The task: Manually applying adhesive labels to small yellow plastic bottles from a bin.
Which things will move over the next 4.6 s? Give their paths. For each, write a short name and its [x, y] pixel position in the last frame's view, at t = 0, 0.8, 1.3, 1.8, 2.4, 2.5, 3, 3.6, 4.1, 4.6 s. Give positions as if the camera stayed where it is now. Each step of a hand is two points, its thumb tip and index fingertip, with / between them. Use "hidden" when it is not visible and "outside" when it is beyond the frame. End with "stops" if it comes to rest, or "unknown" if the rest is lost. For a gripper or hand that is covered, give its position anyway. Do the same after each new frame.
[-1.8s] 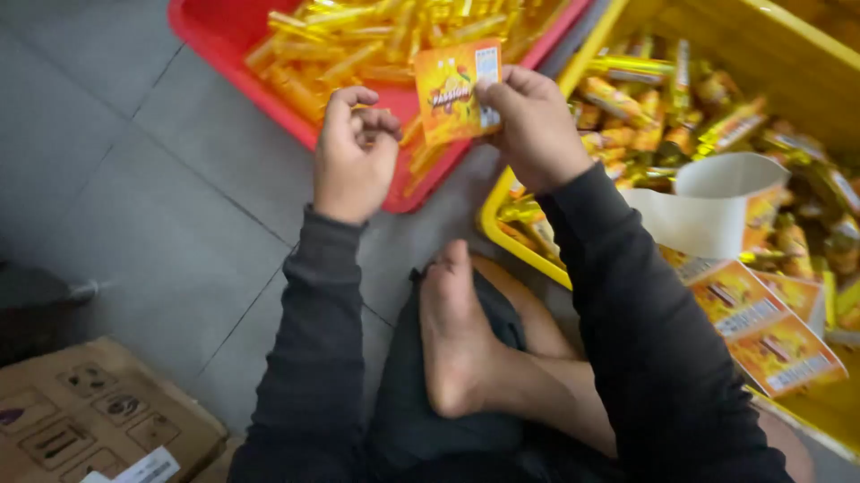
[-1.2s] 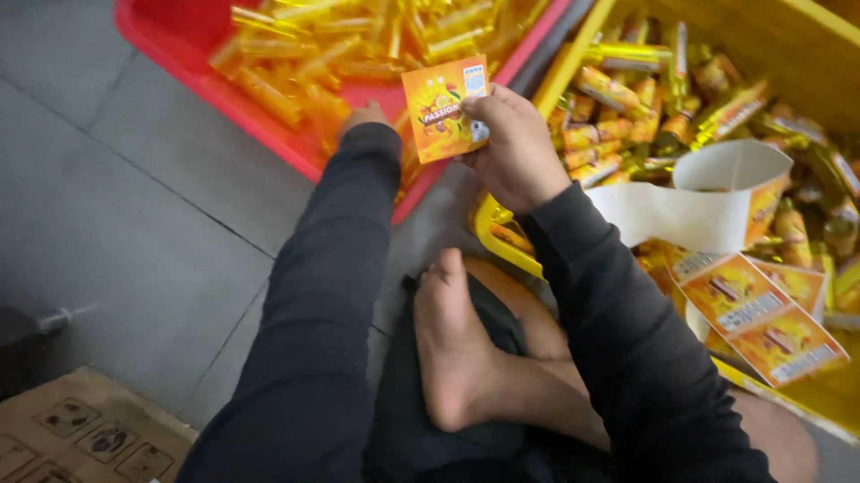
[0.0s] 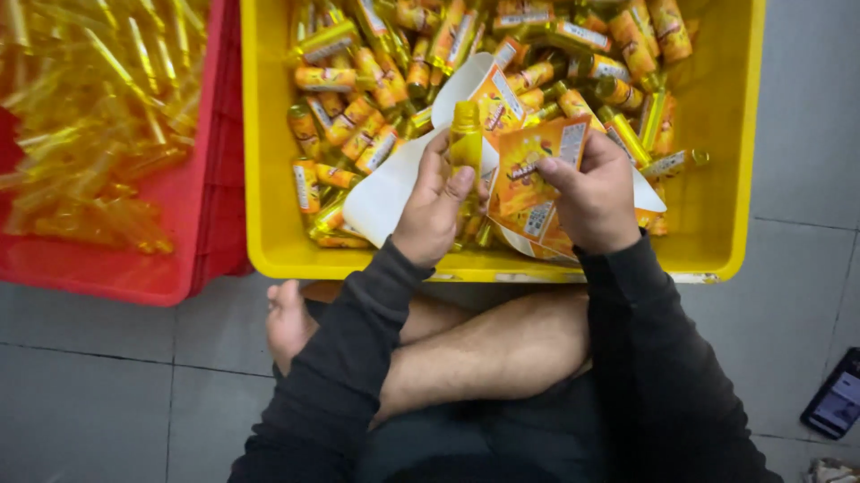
orange Passion label: [540, 154] [512, 165] [510, 167] [508, 168] [503, 165] [504, 165] [502, 164] [502, 162] [494, 171] [482, 177]
small yellow plastic bottle: [465, 150] [466, 146] [471, 143] [472, 148] [472, 152] [472, 152] [472, 151] [472, 156] [464, 159] [447, 160]
left hand: [467, 169]/[457, 129] [449, 154]/[456, 112] [458, 156]/[470, 114] [447, 158]/[465, 117] [497, 193]/[471, 119] [500, 204]/[474, 119] [494, 190]/[477, 120] [498, 199]/[474, 121] [470, 163]/[478, 129] [453, 151]/[471, 147]
right hand: [541, 164]/[554, 144] [509, 171]/[523, 146] [513, 174]/[519, 149] [503, 171]/[517, 150] [506, 169]/[520, 153] [509, 167]/[524, 153] [509, 159]/[525, 151] [520, 166]/[522, 148] [504, 163]/[519, 157] [493, 176]/[505, 164]

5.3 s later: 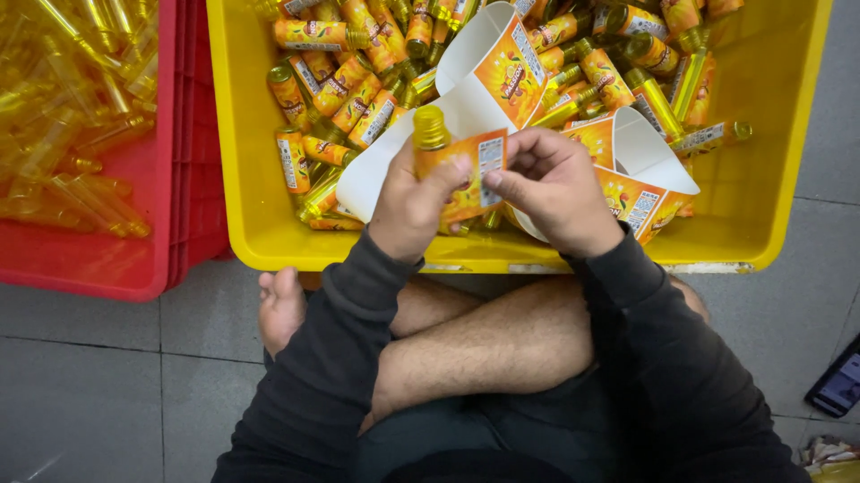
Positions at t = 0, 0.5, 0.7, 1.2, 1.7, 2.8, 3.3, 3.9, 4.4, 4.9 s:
orange Passion label: [466, 174] [463, 176] [462, 164] [467, 151] [460, 161] [453, 162] [441, 163] [426, 156] [427, 141] [413, 149]
small yellow plastic bottle: [434, 161] [433, 159] [434, 149] [442, 137] [438, 144] [432, 148] [428, 153] [420, 149] [419, 134] [410, 144]
left hand: [457, 160]/[461, 152] [446, 150]/[460, 154] [449, 176]/[450, 118] [449, 188]/[444, 114] [442, 176]/[448, 122] [443, 153]/[440, 115] [456, 151]/[447, 143] [433, 165]/[433, 128] [433, 166]/[412, 94] [431, 154]/[417, 120]
right hand: [484, 179]/[498, 158] [480, 183]/[491, 162] [484, 179]/[496, 157] [489, 159]/[504, 143] [474, 174]/[485, 157] [470, 182]/[482, 159] [464, 196]/[469, 166] [452, 202]/[456, 169] [459, 183]/[463, 154] [454, 189]/[457, 162]

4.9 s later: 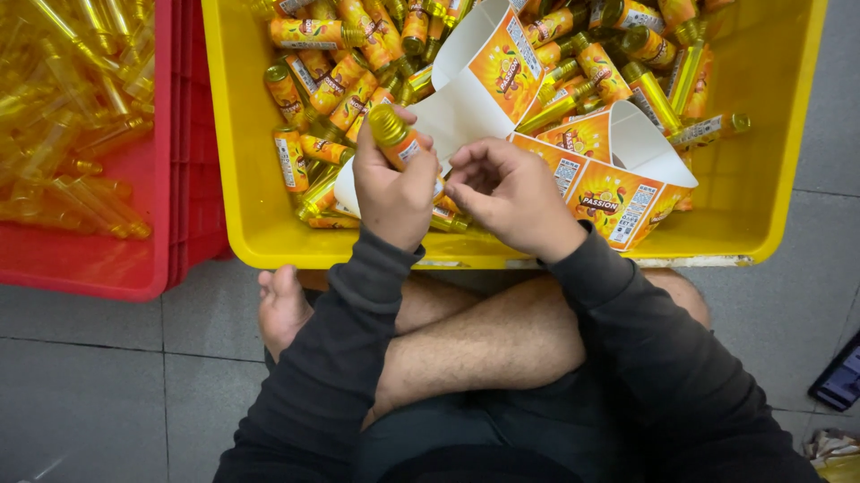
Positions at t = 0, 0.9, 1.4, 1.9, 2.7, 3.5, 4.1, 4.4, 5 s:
orange Passion label: [408, 152] [442, 160] outside stops
small yellow plastic bottle: [406, 148] [428, 150] [564, 10] stops
orange Passion label: [507, 67] [507, 67] [507, 67] [493, 102] [634, 77] [6, 252] [30, 221] [184, 185] [574, 157]
small yellow plastic bottle: hidden hidden hidden hidden hidden hidden hidden [87, 128] [468, 123]
label strip with white backing: [481, 121] [481, 121] [472, 119] [472, 155] [519, 110] stops
left hand: [427, 157]/[412, 123] [412, 130]/[429, 131] [477, 142]/[439, 69] [464, 167]/[471, 140] [427, 148]/[388, 61] outside [62, 186]/[82, 206] [79, 163]/[65, 179] [454, 147]/[452, 113]
right hand: [451, 192]/[454, 164] [456, 167]/[446, 140] [522, 135]/[526, 103] [468, 150]/[483, 118] [673, 79]/[654, 90] [50, 217]/[53, 221] [73, 206]/[71, 201] [240, 188]/[237, 183] [582, 148]/[576, 167]

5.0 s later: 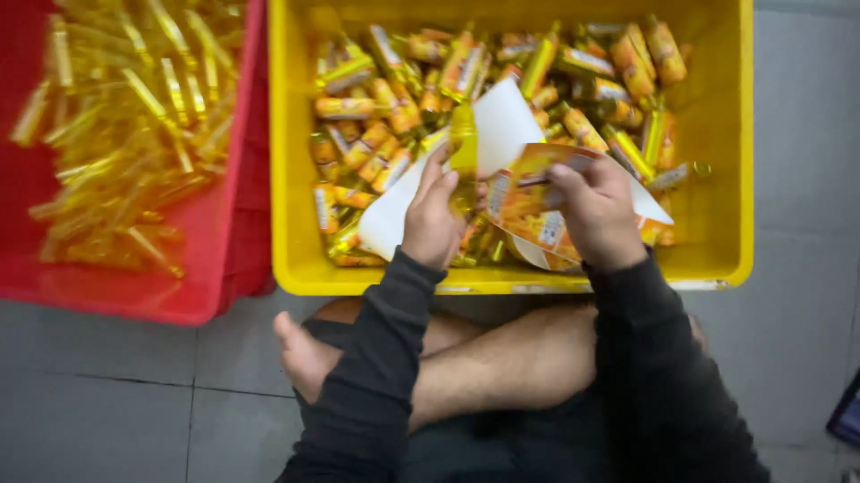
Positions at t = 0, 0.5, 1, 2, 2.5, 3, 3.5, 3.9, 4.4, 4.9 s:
orange Passion label: [551, 174] [542, 168] [526, 176] [524, 170] [518, 176] [513, 177] [504, 169] [498, 178] [490, 168] [480, 173]
small yellow plastic bottle: [464, 150] [487, 152] [485, 158] [491, 157] [488, 160] [485, 160] [475, 159] [466, 164] [464, 160] [453, 166]
left hand: [451, 170]/[450, 143] [476, 163]/[488, 130] [459, 160]/[473, 129] [515, 204]/[495, 134] [469, 159]/[493, 133] [471, 154]/[498, 146] [492, 174]/[488, 143] [457, 156]/[481, 157] [479, 193]/[479, 148] [469, 191]/[469, 154]
right hand: [560, 169]/[557, 186] [537, 160]/[544, 157] [522, 167]/[529, 167] [525, 165]/[529, 160] [526, 168]/[532, 166] [526, 166]/[533, 164] [518, 168]/[526, 164] [516, 175]/[521, 168] [509, 186]/[512, 174] [510, 192]/[512, 178]

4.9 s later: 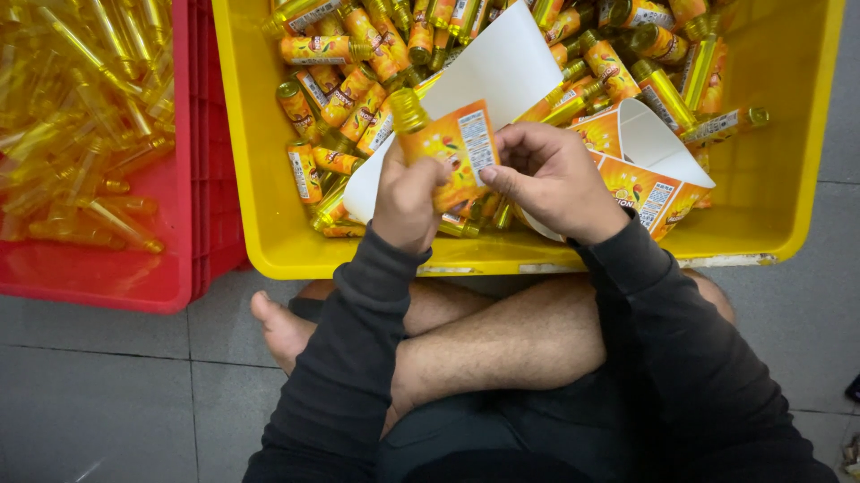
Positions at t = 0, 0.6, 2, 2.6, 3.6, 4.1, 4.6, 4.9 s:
orange Passion label: [451, 153] [443, 150] [443, 146] [442, 150] [430, 164] [425, 161] [421, 160] [429, 162]
left hand: [441, 174]/[440, 128] [431, 152]/[436, 107] [430, 157]/[420, 96] [428, 130]/[430, 113] [431, 136]/[424, 129] [431, 152]/[415, 137] [422, 160]/[408, 129] [419, 118]/[413, 111]
right hand: [487, 176]/[488, 159] [480, 178]/[485, 161] [476, 174]/[481, 154] [473, 179]/[475, 159] [464, 194]/[463, 169] [461, 190]/[461, 161] [459, 190]/[462, 159] [459, 183]/[464, 150]

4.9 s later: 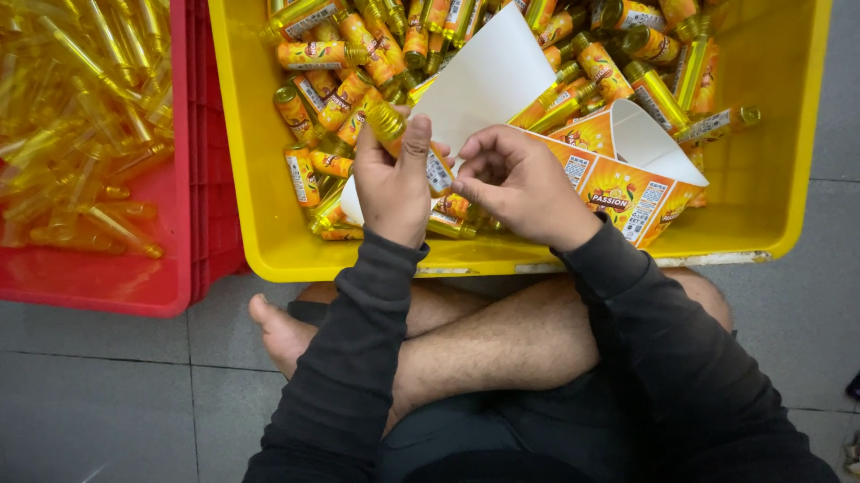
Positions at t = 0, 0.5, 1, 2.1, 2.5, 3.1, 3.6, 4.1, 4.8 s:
orange Passion label: [429, 164] [426, 157] [422, 153] [434, 141] [429, 138] [402, 147] [393, 143] [321, 113] [323, 58]
small yellow plastic bottle: [411, 149] [414, 149] [414, 147] [424, 135] [422, 133] [396, 139] [389, 134] [313, 108] [312, 59]
label strip with white backing: [490, 107] [490, 107] [490, 107] [490, 107] [490, 107] [490, 107] [490, 107] [490, 107] [511, 146]
left hand: [418, 120]/[412, 113] [430, 143]/[414, 120] [431, 153]/[411, 120] [434, 134]/[407, 97] [452, 165]/[417, 110] [443, 165]/[397, 113] [461, 170]/[377, 102] [370, 115]/[295, 76] [251, 119]/[210, 100]
right hand: [458, 184]/[463, 152] [461, 185]/[465, 157] [461, 183]/[467, 158] [474, 157]/[487, 139] [472, 160]/[485, 141] [460, 165]/[469, 156] [472, 151]/[478, 147] [477, 148]/[478, 140] [526, 150]/[521, 127]

